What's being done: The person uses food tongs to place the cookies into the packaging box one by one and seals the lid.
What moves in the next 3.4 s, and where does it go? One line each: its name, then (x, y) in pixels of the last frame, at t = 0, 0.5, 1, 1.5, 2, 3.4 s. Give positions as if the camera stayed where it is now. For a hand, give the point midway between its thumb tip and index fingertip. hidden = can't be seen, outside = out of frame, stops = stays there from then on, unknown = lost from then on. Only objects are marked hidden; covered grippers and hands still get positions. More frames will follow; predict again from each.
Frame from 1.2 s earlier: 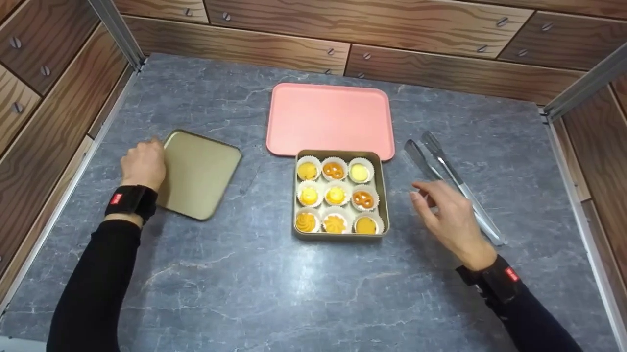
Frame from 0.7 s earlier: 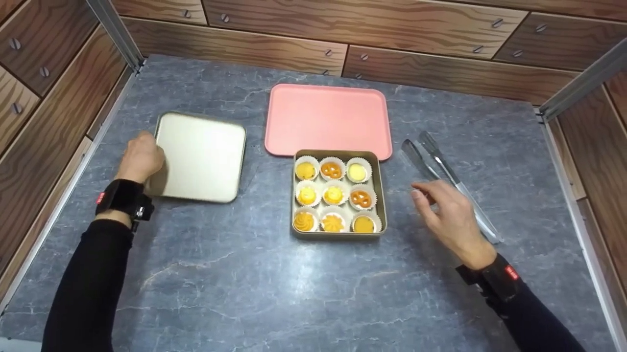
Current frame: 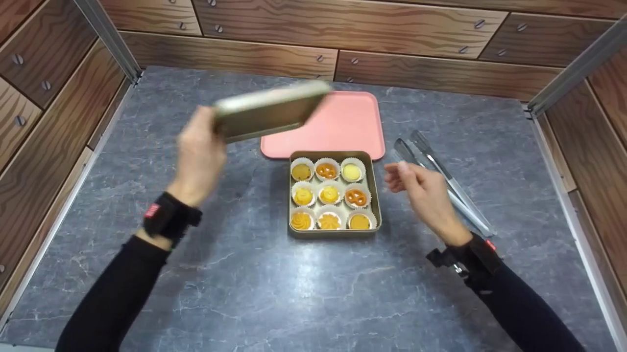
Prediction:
square gold tin lid: (270, 110) (342, 174) (348, 171) (339, 184) stops
left hand: (234, 127) (307, 172) (300, 164) (306, 184) (304, 186) (316, 171)
right hand: (398, 172) (390, 164) (397, 167) (386, 179) (380, 180) (375, 172)

